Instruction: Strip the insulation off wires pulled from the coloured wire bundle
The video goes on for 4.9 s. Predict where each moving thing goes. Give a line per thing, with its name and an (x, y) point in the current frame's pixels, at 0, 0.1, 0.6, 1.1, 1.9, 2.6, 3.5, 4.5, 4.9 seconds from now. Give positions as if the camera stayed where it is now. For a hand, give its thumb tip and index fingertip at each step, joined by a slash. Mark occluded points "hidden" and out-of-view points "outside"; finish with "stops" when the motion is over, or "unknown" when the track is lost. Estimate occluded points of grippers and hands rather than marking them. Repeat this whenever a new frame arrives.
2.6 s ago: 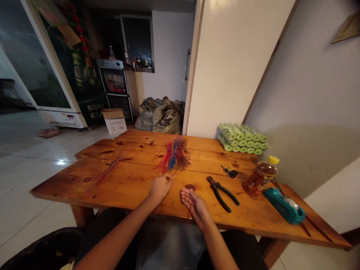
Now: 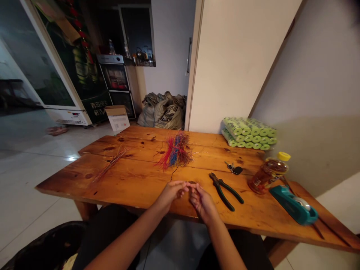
left hand: (187, 183)/(189, 186) (189, 195)/(192, 200) (186, 204)/(188, 215) (176, 163)/(177, 165) (184, 216)/(185, 225) (174, 202)/(181, 201) (182, 210)/(187, 211) (177, 213)/(179, 206) (181, 219)/(183, 222)
right hand: (195, 182)/(193, 186) (192, 184)/(189, 187) (195, 182)/(192, 185) (215, 177)/(213, 178) (190, 186)/(184, 183) (178, 229)/(174, 245) (184, 221)/(182, 234) (184, 221)/(183, 235) (182, 221)/(177, 233)

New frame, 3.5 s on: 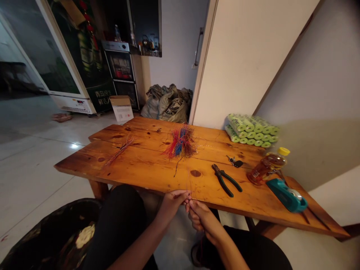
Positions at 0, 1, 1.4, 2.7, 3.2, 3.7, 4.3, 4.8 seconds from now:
left hand: (189, 191)/(192, 192) (184, 193)/(185, 189) (187, 199)/(188, 202) (184, 195)/(182, 196) (183, 194)/(183, 197) (178, 189)/(179, 189) (181, 190)/(182, 188) (184, 195)/(186, 196)
right hand: (190, 199)/(188, 210) (190, 200)/(189, 211) (188, 200)/(183, 210) (185, 203)/(182, 213) (185, 204)/(180, 216) (185, 207)/(184, 222) (185, 208)/(184, 223) (183, 210)/(179, 223)

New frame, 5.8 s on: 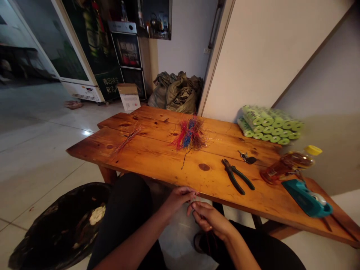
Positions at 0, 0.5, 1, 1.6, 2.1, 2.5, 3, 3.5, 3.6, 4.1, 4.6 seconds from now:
thin red wire: hidden hidden hidden (203, 190) hidden hidden hidden hidden hidden hidden (188, 163)
thin yellow-orange wire: hidden hidden hidden (186, 183) (190, 191) (192, 196) (155, 152) (141, 139) (140, 139) (133, 138) (128, 139)
left hand: (198, 194)/(199, 197) (198, 195)/(199, 193) (194, 193)/(195, 190) (182, 179)/(186, 181) (193, 190)/(196, 194) (195, 195)/(199, 201) (153, 147)/(155, 148) (148, 147)/(152, 149) (151, 149)/(155, 151) (142, 146)/(146, 147) (188, 166)/(192, 169)
right hand: (193, 203)/(190, 213) (192, 202)/(190, 213) (195, 195)/(187, 204) (198, 192)/(195, 199) (191, 194)/(187, 203) (187, 201)/(186, 211) (198, 177)/(197, 186) (193, 164)/(190, 165) (193, 164)/(191, 165) (204, 157)/(200, 159) (190, 168)/(189, 172)

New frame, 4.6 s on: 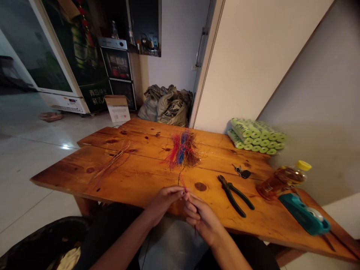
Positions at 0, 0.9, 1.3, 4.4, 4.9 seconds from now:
thin red wire: (184, 187) (164, 189) (166, 189) (157, 174) (157, 174)
thin dark brown wire: hidden (185, 174) (186, 179) (181, 202) (179, 199)
left hand: (185, 192)/(189, 195) (158, 173)/(158, 172) (161, 174)/(162, 173) (177, 201)/(179, 199) (174, 200)/(176, 198)
right hand: (187, 194)/(186, 199) (185, 169)/(187, 173) (186, 174)/(187, 177) unknown

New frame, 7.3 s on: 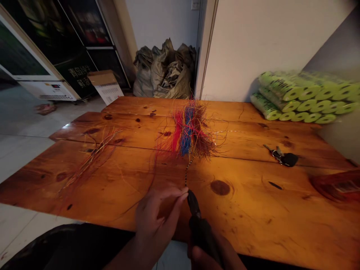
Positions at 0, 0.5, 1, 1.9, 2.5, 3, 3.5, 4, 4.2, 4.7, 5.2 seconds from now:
green-handled cutting pliers: hidden hidden (202, 229) (203, 232) (205, 228) (249, 190) (252, 181) (259, 188) stops
thin dark brown wire: (184, 192) (186, 191) (186, 194) (186, 197) (166, 191) (179, 191) (197, 218) (184, 198) (185, 213) stops
left hand: (180, 199)/(180, 193) (182, 197)/(186, 192) (183, 197)/(186, 198) (183, 202)/(187, 200) (179, 190)/(179, 192) (179, 185)/(185, 191) (201, 213)/(205, 230) (187, 198)/(190, 211) (167, 172)/(165, 172) (142, 162)/(147, 160) (136, 159)/(141, 153)

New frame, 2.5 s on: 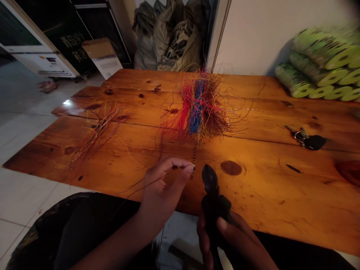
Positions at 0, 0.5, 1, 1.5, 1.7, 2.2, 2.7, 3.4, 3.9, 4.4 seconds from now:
green-handled cutting pliers: (215, 205) (264, 171) (267, 162) (275, 170) stops
thin red wire: (161, 147) (161, 147) (161, 147) (161, 147) (161, 147) (161, 147) (161, 147) hidden hidden (144, 140)
thin dark brown wire: (174, 168) (189, 168) (208, 196) (195, 175) (195, 190) (196, 189) (194, 188) (200, 193) (240, 188) (228, 193)
left hand: (189, 167)/(190, 169) (190, 162)/(195, 169) (214, 191)/(216, 207) (198, 175)/(200, 189) (174, 149)/(172, 150) (148, 139)/(152, 138) (141, 135)/(146, 130) (161, 134)/(160, 133) unknown
right hand: (215, 215)/(204, 234) (252, 177)/(252, 167) (256, 167)/(257, 158) (198, 165)/(196, 161) (218, 159)/(216, 154) (224, 167)/(220, 163) (211, 170)/(208, 169) (224, 172)/(219, 169) (261, 177)/(246, 173) (251, 189)/(238, 183)

